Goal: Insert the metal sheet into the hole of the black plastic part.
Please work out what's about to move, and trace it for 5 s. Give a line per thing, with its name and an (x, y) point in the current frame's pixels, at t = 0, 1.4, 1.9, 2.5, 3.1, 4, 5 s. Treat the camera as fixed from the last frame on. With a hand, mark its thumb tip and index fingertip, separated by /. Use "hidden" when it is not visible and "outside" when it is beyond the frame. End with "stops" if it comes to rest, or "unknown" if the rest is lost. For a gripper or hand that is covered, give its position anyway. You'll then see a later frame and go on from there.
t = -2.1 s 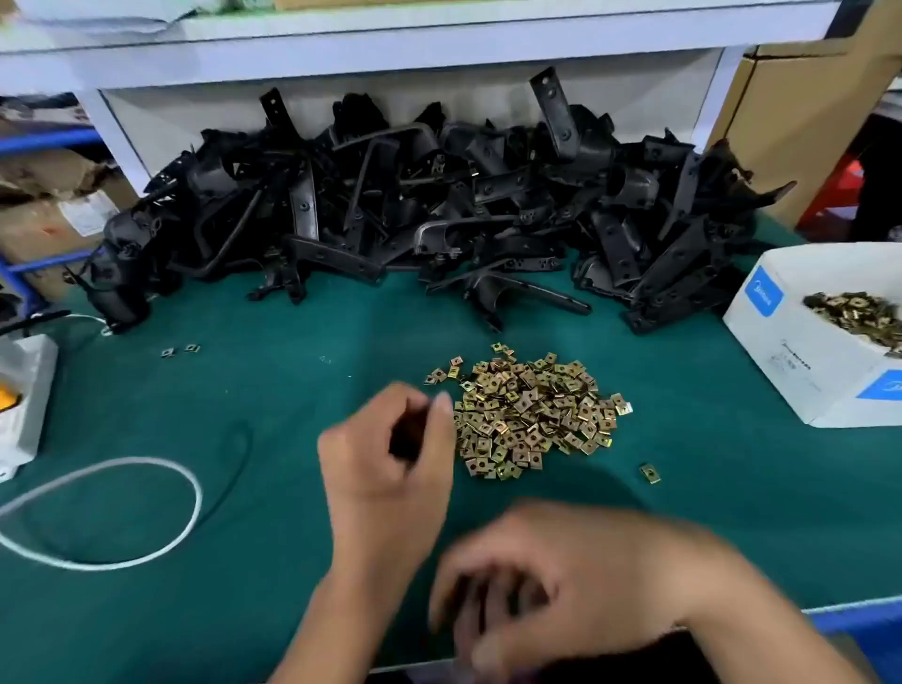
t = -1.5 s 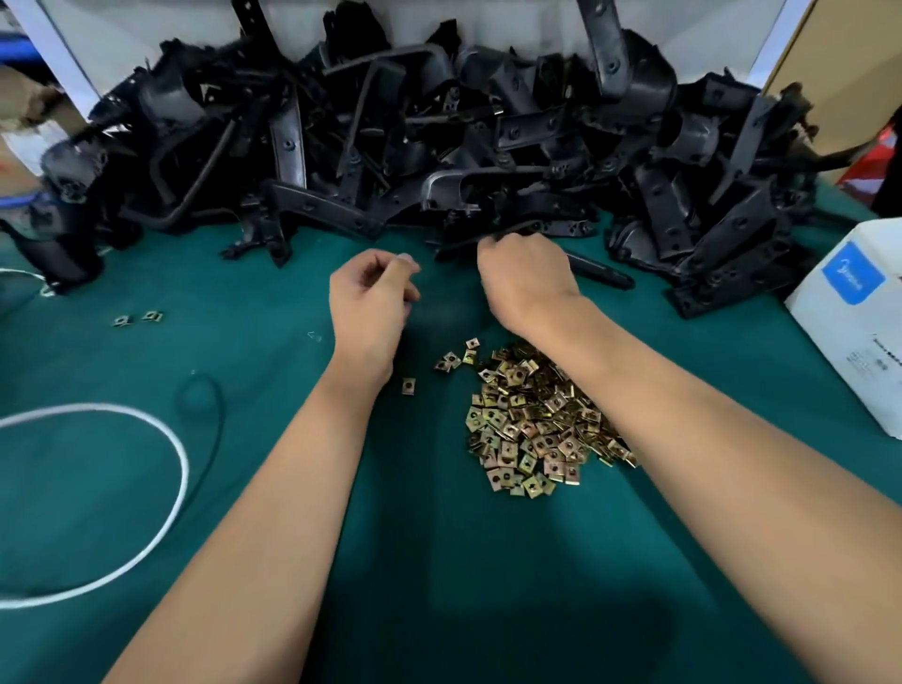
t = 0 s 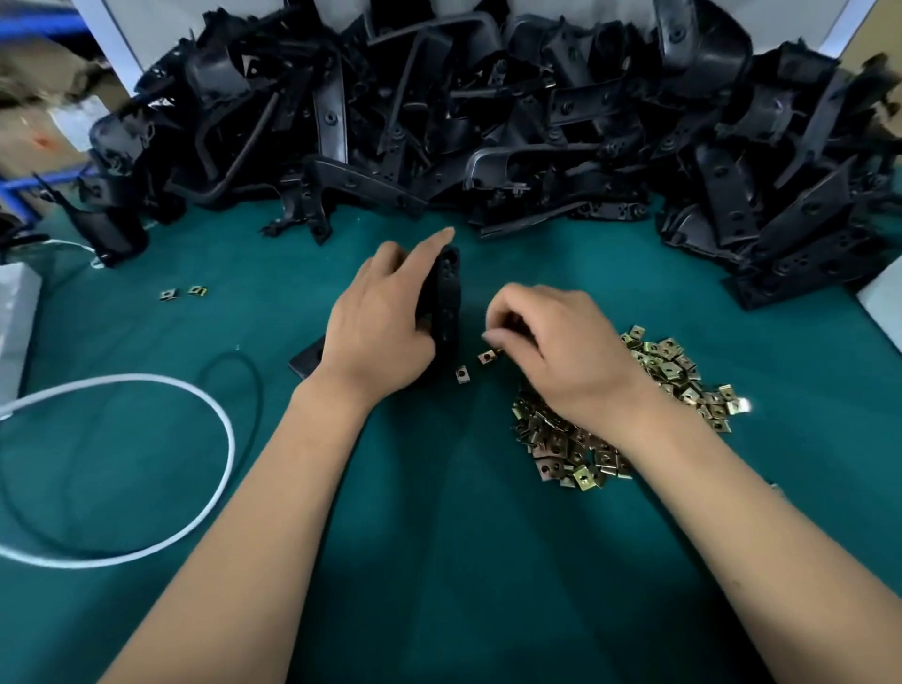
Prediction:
black plastic bracket: (440, 303) (476, 286) (476, 288) (484, 281) (428, 279) (496, 312) (459, 286)
small brass metal clip: (492, 338) (498, 296) (496, 300) (495, 298) (450, 285) (507, 324) (492, 288)
small brass metal clip: hidden hidden hidden hidden (487, 343) (522, 280) (472, 254)
left hand: (419, 321)/(444, 226) (522, 359)/(457, 209) (524, 357)/(457, 208) (521, 349)/(466, 213) (478, 322)/(410, 218) (526, 375)/(495, 244) (481, 309)/(454, 235)
right hand: (489, 333)/(496, 336) (506, 297)/(507, 286) (502, 301)/(505, 295) (499, 298)/(514, 277) (479, 350)/(490, 338) (528, 283)/(533, 277) (489, 293)/(501, 297)

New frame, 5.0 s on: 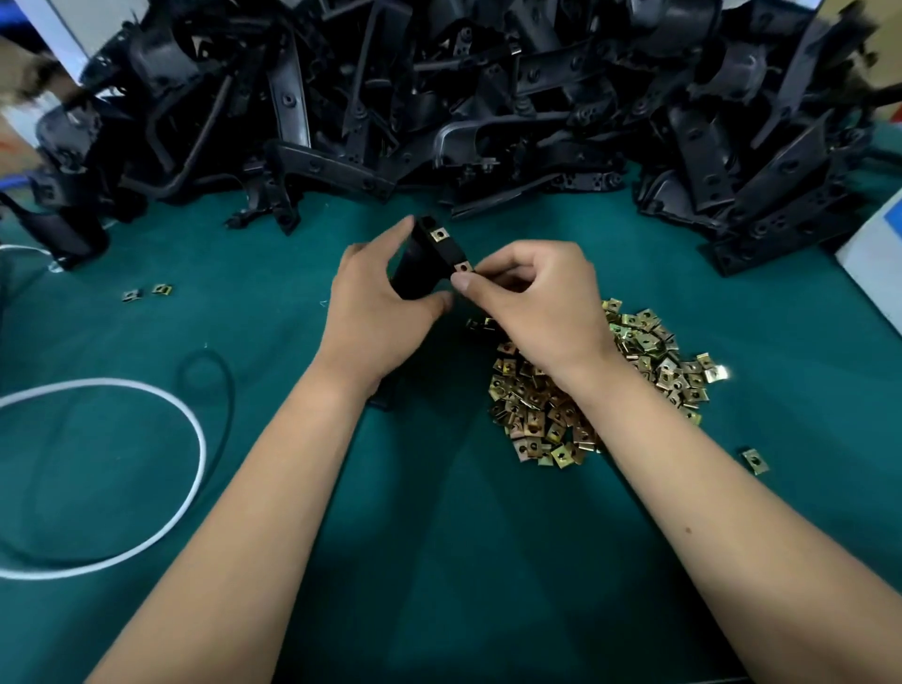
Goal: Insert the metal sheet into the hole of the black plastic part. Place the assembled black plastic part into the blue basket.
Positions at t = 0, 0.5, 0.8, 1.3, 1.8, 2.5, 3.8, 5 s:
black plastic bracket: (420, 268) (415, 327) (413, 332) (803, 306) outside hidden hidden hidden
black plastic bracket: (462, 141) (462, 141) (462, 141) hidden hidden hidden (372, 214) (437, 327)
left hand: (453, 291)/(420, 215) (418, 251)/(424, 252) (417, 251)/(426, 226) (884, 155)/outside outside outside (304, 187)/(395, 203) (457, 289)/(493, 308)
right hand: (458, 274)/(472, 277) (452, 287)/(462, 286) (450, 285)/(466, 298) outside/(886, 169) outside outside (417, 217)/(405, 206) (515, 253)/(518, 234)

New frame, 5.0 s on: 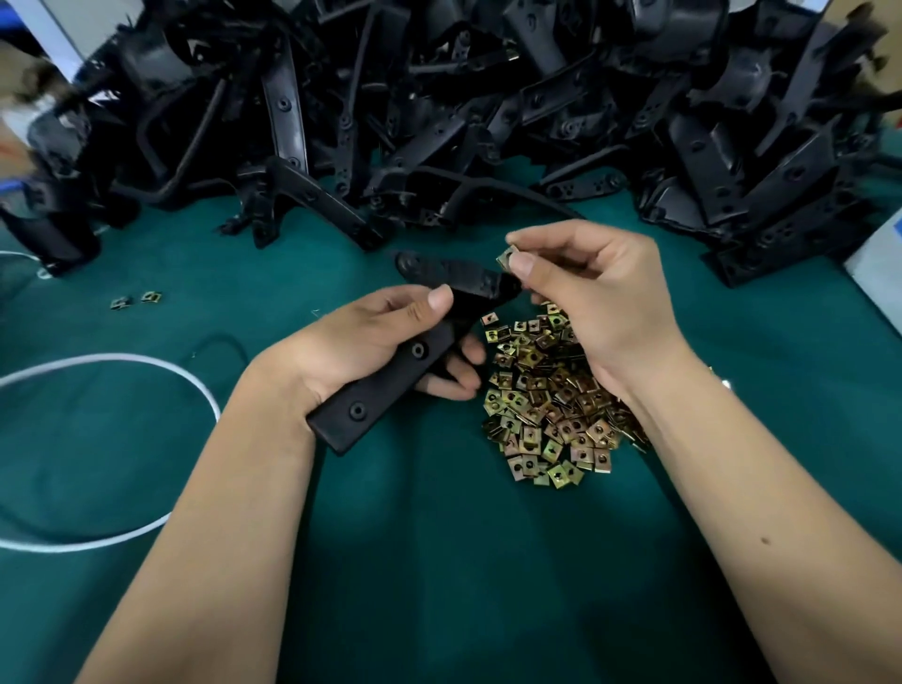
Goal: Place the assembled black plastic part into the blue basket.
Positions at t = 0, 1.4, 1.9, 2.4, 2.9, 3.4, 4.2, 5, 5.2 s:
black plastic bracket: (430, 338) (426, 356) (390, 303) (434, 358) (443, 386) (445, 387) (432, 371) (446, 358) (437, 358)
small brass metal clip: (507, 258) (491, 281) (395, 224) (482, 290) (508, 339) (511, 340) (502, 286) (501, 274) (495, 276)
small brass metal clip: hidden hidden (486, 333) (518, 253) (469, 304) (473, 306) (456, 276) stops
left hand: (450, 300)/(489, 319) (454, 292)/(483, 328) (346, 217)/(410, 253) (457, 296)/(455, 305) (471, 344)/(474, 343) (476, 341)/(481, 340) (469, 300)/(474, 309) (457, 289)/(456, 277) (452, 289)/(451, 279)
right hand: (511, 263)/(513, 244) (492, 299)/(491, 271) (485, 317)/(480, 314) (527, 258)/(520, 246) (475, 304)/(465, 300) (476, 301)/(474, 297) (464, 294)/(457, 263) (483, 302)/(490, 267) (472, 302)/(488, 275)

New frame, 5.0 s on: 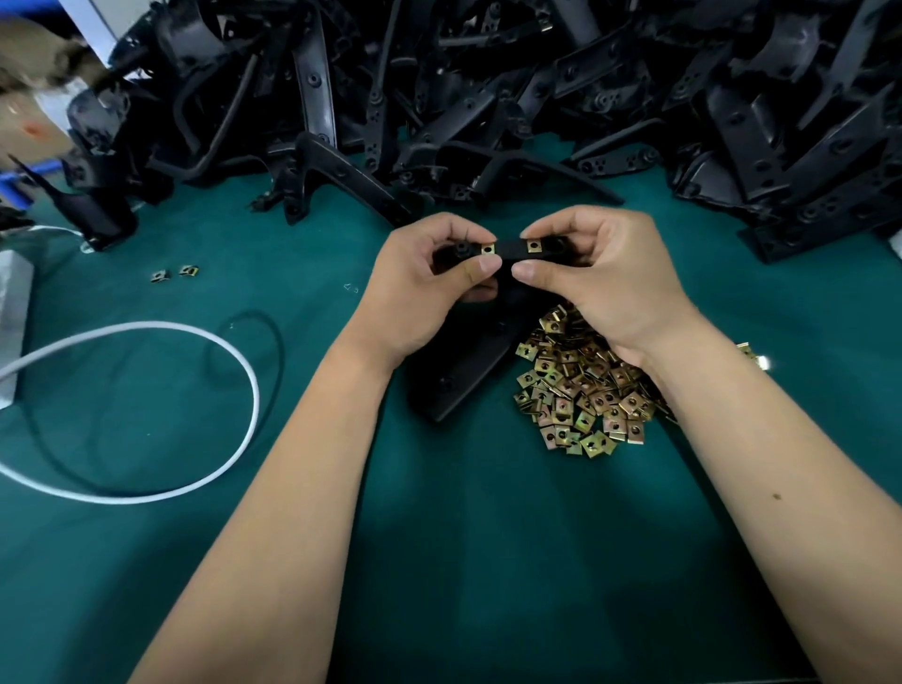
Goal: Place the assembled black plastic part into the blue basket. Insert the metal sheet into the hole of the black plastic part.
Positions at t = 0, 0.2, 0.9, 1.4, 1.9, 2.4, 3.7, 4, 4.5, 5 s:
black plastic bracket: (476, 331) (467, 331) outside outside hidden hidden hidden hidden hidden hidden
small brass metal clip: (534, 247) (528, 250) outside hidden hidden hidden hidden hidden hidden hidden
small brass metal clip: (488, 250) (483, 250) outside hidden hidden hidden hidden hidden hidden hidden
left hand: (489, 262)/(487, 250) (483, 262)/(483, 252) outside outside outside outside (401, 140)/(373, 136) outside (567, 50)/(551, 39) (462, 121)/(454, 88)
right hand: (515, 276)/(523, 240) (503, 275)/(520, 249) outside outside outside outside (551, 45)/(591, 16) (572, 1)/outside (565, 41)/outside (484, 99)/(484, 68)

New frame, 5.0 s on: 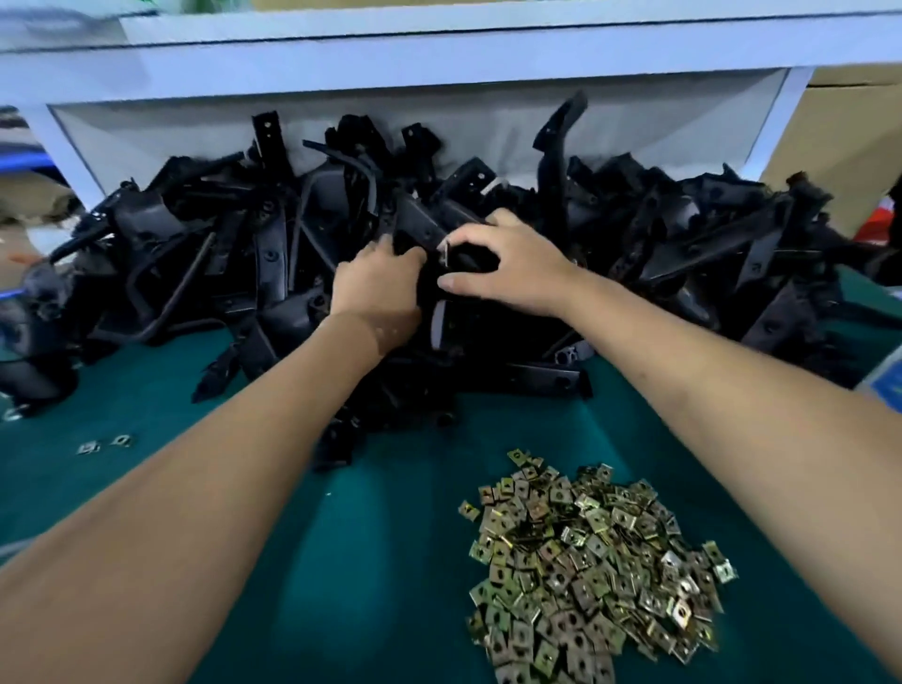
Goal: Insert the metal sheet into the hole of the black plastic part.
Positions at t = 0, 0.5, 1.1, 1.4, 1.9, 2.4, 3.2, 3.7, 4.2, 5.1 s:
black plastic bracket: (554, 169) (544, 176) (303, 337) (399, 425) (436, 441) (433, 454) (439, 448) (438, 438) (429, 436) (441, 471)
small brass metal clip: hidden hidden hidden hidden (485, 458) (481, 464) (482, 459) (480, 460) (458, 457) (460, 486)
left hand: (422, 291)/(416, 262) (354, 253)/(371, 272) (265, 303)/(275, 288) (384, 433)/(402, 374) (486, 506)/(474, 401) (472, 521)/(432, 389) (479, 513)/(422, 378) (491, 502)/(418, 368) (480, 488)/(407, 361) (501, 553)/(463, 389)
right hand: (440, 282)/(441, 252) (524, 159)/(511, 112) (441, 415)/(437, 348) (440, 531)/(466, 506) (491, 447)/(478, 454) (492, 459)/(486, 462) (489, 450)/(497, 418) (479, 450)/(487, 460) (480, 448)/(475, 460) (488, 460)/(492, 464)

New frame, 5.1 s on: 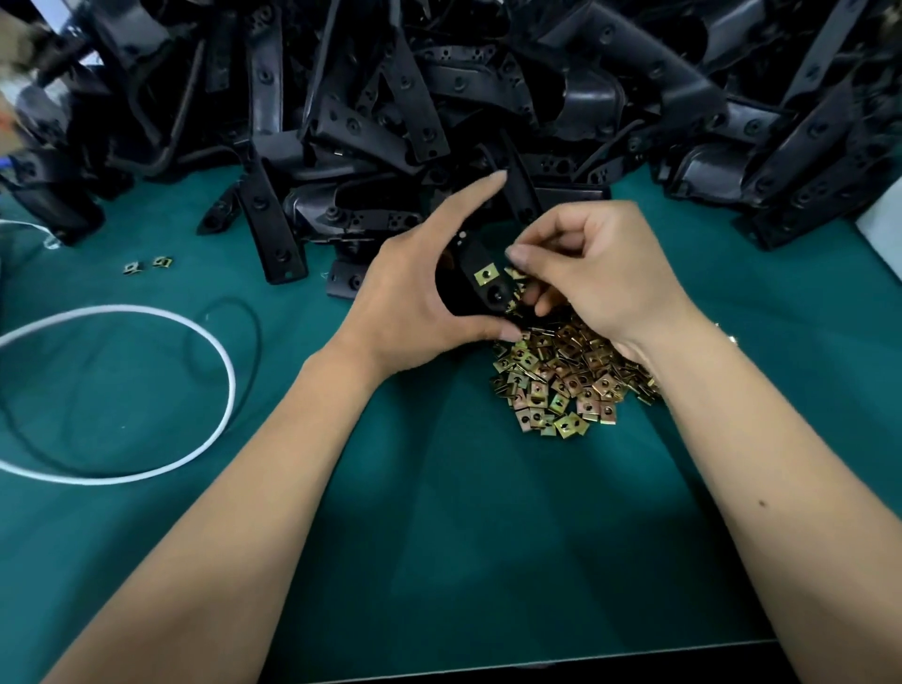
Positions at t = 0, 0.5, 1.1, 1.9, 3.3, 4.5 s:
black plastic bracket: (465, 275) (478, 276) (480, 272) (487, 282) (445, 327) outside
small brass metal clip: (486, 274) (503, 266) (512, 290) (521, 297) (497, 242) hidden
small brass metal clip: (513, 271) (508, 259) (501, 245) (506, 252) (451, 245) hidden
left hand: (523, 328)/(489, 181) (517, 303)/(501, 202) (526, 283)/(477, 182) (544, 298)/(501, 207) (461, 265)/(455, 251) outside
right hand: (511, 254)/(516, 257) (509, 266)/(530, 259) (504, 236)/(526, 236) (503, 245)/(512, 229) (493, 256)/(485, 245) outside

